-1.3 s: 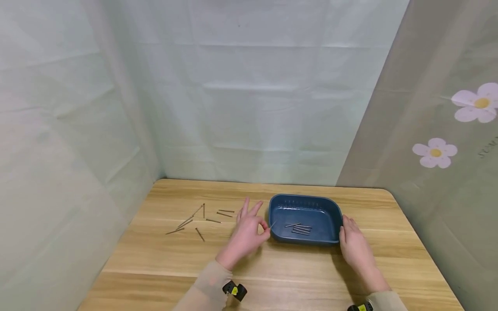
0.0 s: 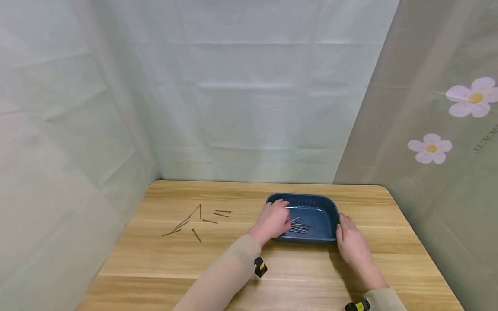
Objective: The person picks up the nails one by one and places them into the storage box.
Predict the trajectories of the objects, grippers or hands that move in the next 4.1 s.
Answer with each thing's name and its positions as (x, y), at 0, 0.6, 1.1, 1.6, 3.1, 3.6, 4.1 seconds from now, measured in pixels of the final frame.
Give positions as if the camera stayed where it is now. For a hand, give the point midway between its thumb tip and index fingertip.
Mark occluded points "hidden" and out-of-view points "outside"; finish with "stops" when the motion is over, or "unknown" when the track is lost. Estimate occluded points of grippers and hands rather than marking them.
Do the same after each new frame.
left hand: (277, 225) (279, 222) (279, 218) (279, 218) (195, 233) (187, 236) unknown

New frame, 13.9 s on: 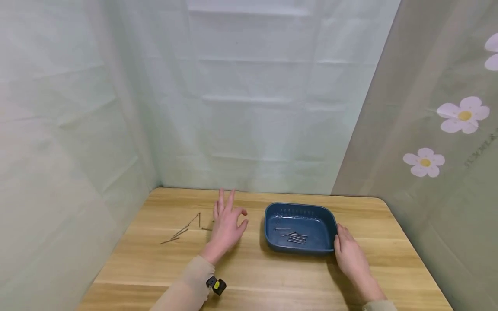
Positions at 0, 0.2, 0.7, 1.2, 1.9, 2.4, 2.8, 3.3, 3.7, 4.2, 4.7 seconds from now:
left hand: (239, 220) (215, 223) (174, 234) (159, 242) (158, 245) stops

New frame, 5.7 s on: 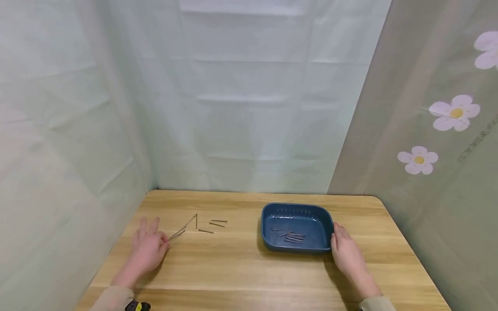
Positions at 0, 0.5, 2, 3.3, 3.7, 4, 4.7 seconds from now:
thin metal nail: (176, 237) (209, 230) (251, 230) (280, 232) stops
left hand: (159, 247) (194, 238) (238, 236) (266, 237) (266, 234) stops

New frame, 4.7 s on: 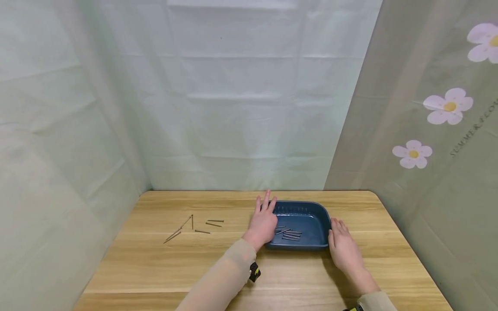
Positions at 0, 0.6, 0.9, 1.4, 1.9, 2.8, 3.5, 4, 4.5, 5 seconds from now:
left hand: (262, 231) (262, 231) (268, 227) (267, 227) (243, 230) (192, 243) (156, 248) stops

